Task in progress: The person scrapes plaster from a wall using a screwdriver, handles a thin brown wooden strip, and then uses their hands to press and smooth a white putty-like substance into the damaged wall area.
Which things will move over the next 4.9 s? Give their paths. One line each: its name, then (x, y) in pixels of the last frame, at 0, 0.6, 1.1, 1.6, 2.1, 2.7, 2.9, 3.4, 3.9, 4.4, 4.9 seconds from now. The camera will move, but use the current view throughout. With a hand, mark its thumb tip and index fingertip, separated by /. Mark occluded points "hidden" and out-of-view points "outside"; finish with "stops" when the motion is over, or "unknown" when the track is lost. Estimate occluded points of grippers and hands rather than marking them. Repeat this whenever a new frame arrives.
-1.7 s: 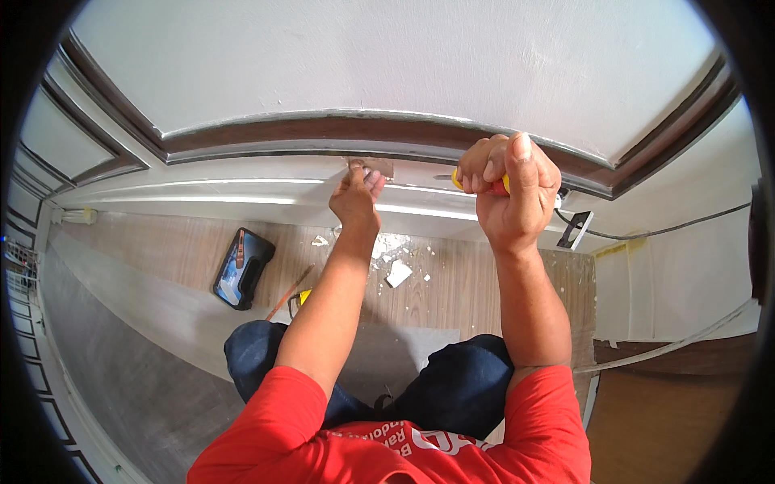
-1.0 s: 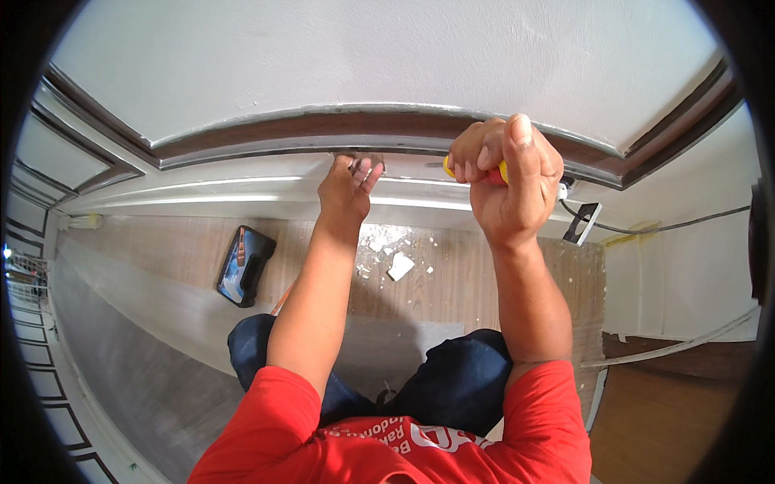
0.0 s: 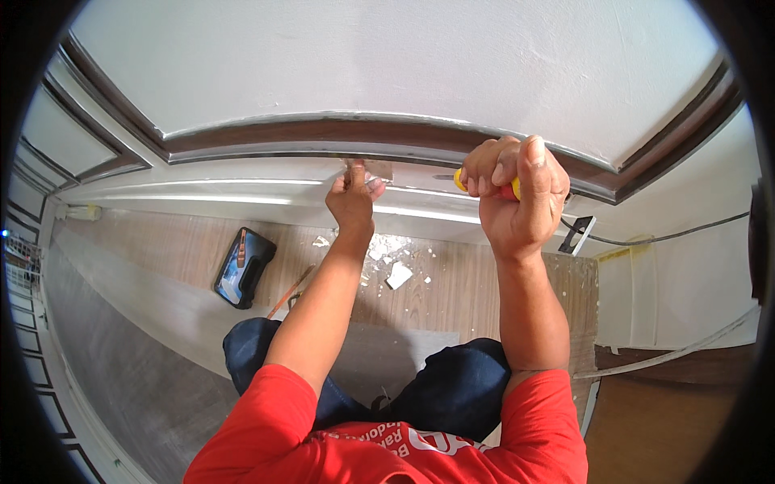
red and yellow screwdriver: (487, 185) (466, 194) (474, 188) (470, 186) (461, 188) (483, 194) (485, 196) (482, 197) (476, 193) (456, 180) (444, 169)
left hand: (358, 162)/(364, 169) (355, 164)/(361, 175) (358, 171)/(361, 177) (356, 166)/(361, 172) (391, 191)/(392, 195) (361, 166)/(362, 172) (362, 169)/(365, 173) (383, 190)/(383, 199) (365, 173)/(360, 169) (380, 187)/(374, 187) (395, 199)/(393, 200)
right hand: (537, 145)/(497, 186) (516, 148)/(479, 193) (525, 146)/(484, 189) (516, 145)/(481, 188) (502, 145)/(473, 185) (539, 153)/(494, 193) (542, 155)/(498, 195) (543, 157)/(497, 198) (529, 149)/(488, 194) (501, 136)/(470, 179) (488, 127)/(456, 170)

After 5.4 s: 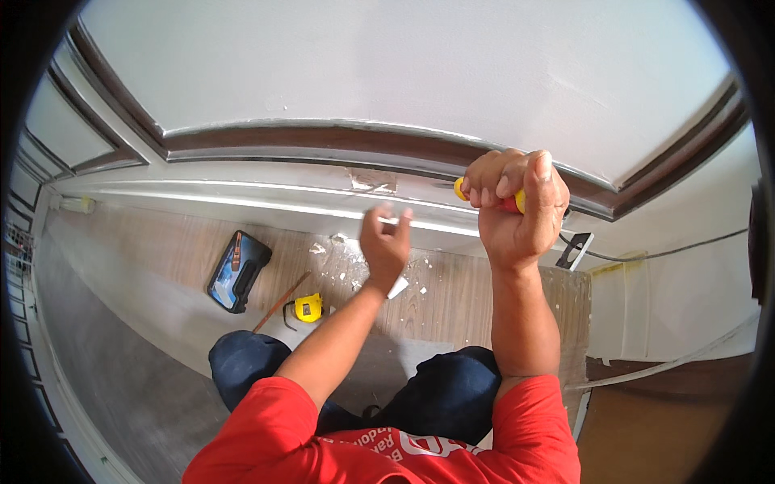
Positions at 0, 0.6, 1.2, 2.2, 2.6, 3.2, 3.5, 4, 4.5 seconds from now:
red and yellow screwdriver: (488, 196) (479, 199) (466, 206) (480, 206) stops
left hand: (409, 215)/(391, 207) (394, 190)/(399, 198) (409, 245)/(398, 249) (388, 183)/(389, 184) (394, 186)/(392, 186) (384, 183)/(385, 184) (387, 181)/(390, 187) (386, 183)/(391, 191) (390, 183)/(395, 195)
right hand: (546, 162)/(499, 194) (534, 161)/(492, 198) (522, 166)/(481, 206) (536, 170)/(495, 205) (526, 168)/(488, 203) (524, 168)/(487, 204) (529, 170)/(490, 204) stops

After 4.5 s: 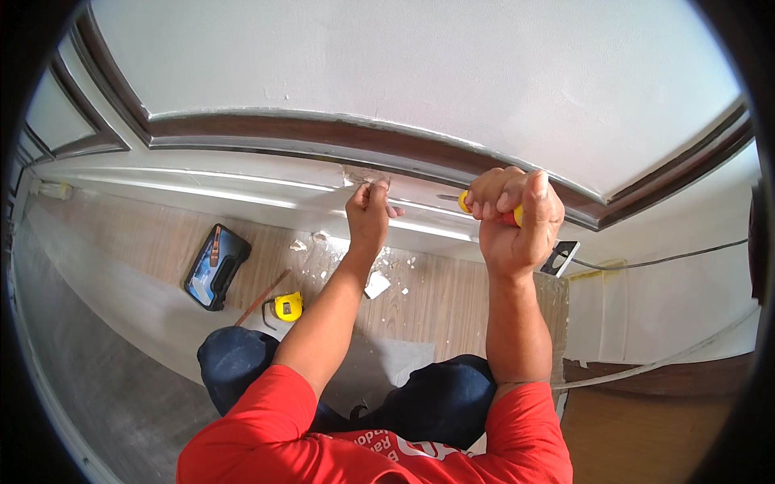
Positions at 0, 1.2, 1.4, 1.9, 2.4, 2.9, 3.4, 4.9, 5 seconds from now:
red and yellow screwdriver: (488, 209) (481, 216) (485, 219) (486, 222) (482, 215) (476, 213) (469, 209) (471, 218) (472, 218)
left hand: (382, 181)/(386, 194) (387, 245)/(372, 253) (378, 189)/(359, 179) (376, 171)/(368, 170) (382, 186)/(377, 181) (388, 176)/(384, 179) (376, 185)/(381, 190) (386, 198)/(381, 202) (385, 204)/(380, 208)
right hand: (542, 180)/(500, 208) (540, 185)/(494, 217) (544, 189)/(497, 221) (547, 192)/(499, 221) (539, 184)/(494, 216) (528, 183)/(483, 214) (516, 176)/(477, 210) (518, 182)/(480, 217) (521, 182)/(482, 216)

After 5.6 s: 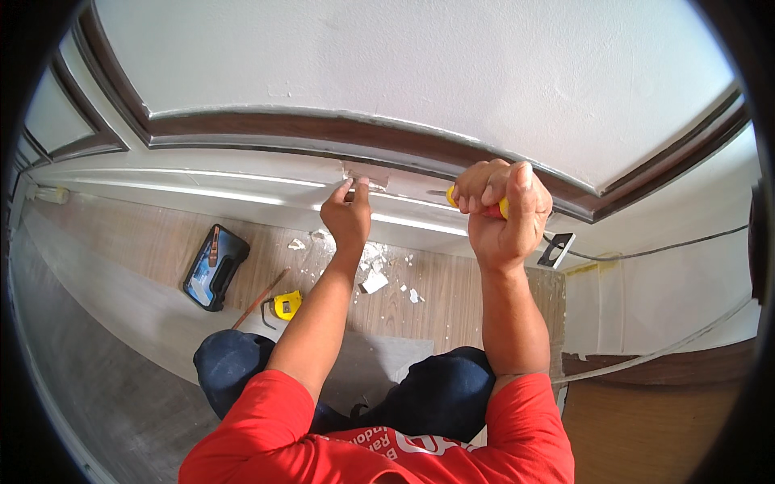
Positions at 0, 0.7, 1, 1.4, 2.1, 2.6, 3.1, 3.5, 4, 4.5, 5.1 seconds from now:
red and yellow screwdriver: (476, 203) (476, 212) (477, 216) (480, 215) (476, 214) (496, 217) (487, 206) (487, 208) (473, 209) (461, 209) (475, 217)
left hand: (364, 181)/(359, 185) (360, 176)/(362, 181) (360, 174)/(360, 180) (358, 182)/(358, 183) (364, 180)/(361, 185) (351, 187)/(345, 188) (391, 178)/(394, 187) (377, 181)/(376, 186) (354, 171)/(354, 179) (350, 172)/(350, 178) (365, 191)/(360, 189)
right hand: (528, 170)/(486, 205) (523, 179)/(485, 213) (522, 184)/(485, 218) (525, 181)/(487, 216) (516, 180)/(484, 216) (543, 185)/(506, 220) (535, 177)/(497, 210) (536, 177)/(496, 210) unknown

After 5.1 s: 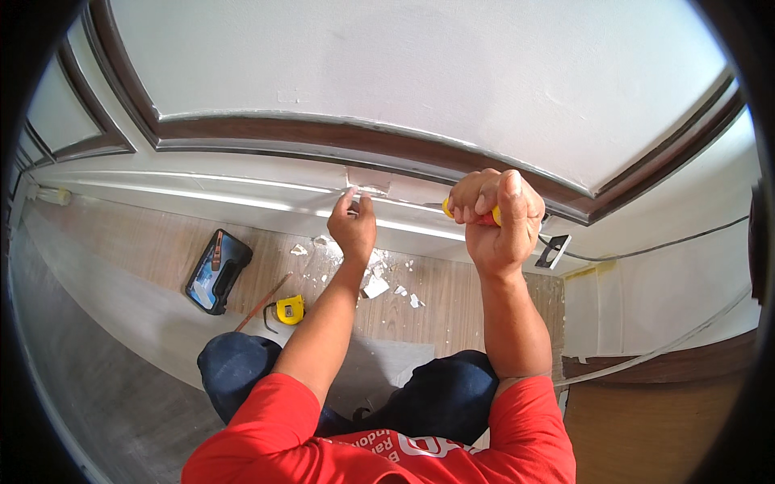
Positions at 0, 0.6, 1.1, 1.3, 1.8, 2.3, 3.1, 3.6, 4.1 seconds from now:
red and yellow screwdriver: (470, 213) (479, 212) (466, 209) (465, 208) (473, 211) (471, 211) (449, 205) (435, 196) (373, 173)
left hand: (365, 196)/(360, 194) (367, 189)/(358, 188) (385, 196)/(380, 197) (393, 206)/(389, 206) (386, 220)/(374, 226) (353, 182)/(343, 186) (389, 192)/(388, 188) (382, 206)/(380, 202) (395, 200)/(395, 198)
right hand: (513, 177)/(480, 214) (517, 175)/(486, 211) (499, 171)/(476, 208) (499, 171)/(475, 208) (511, 175)/(482, 210) (511, 174)/(481, 208) (493, 171)/(467, 198) (479, 163)/(452, 191) (377, 131)/(383, 163)

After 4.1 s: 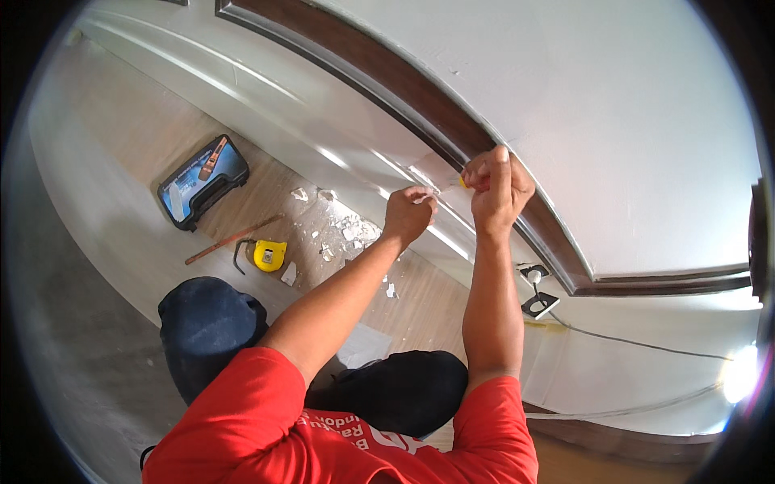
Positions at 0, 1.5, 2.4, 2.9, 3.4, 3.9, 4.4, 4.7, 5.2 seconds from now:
red and yellow screwdriver: (472, 183) (422, 233) (411, 232) (419, 238) (408, 219) (426, 218) (445, 238) (401, 295) (358, 312)
left hand: (437, 199)/(434, 195) (435, 198)/(440, 205) (419, 194)/(418, 194) (426, 197)/(425, 198) (408, 181)/(412, 187) (416, 183)/(419, 186) (439, 201)/(437, 208) (361, 208)/(351, 211) (253, 228)/(246, 222)
right hand: (502, 151)/(484, 179) (423, 243)/(438, 213) (414, 216)/(406, 212) (421, 223)/(412, 216) (408, 211)/(408, 199) (425, 211)/(422, 197) (440, 226)/(433, 222) (394, 295)/(395, 289) (354, 315)/(357, 299)

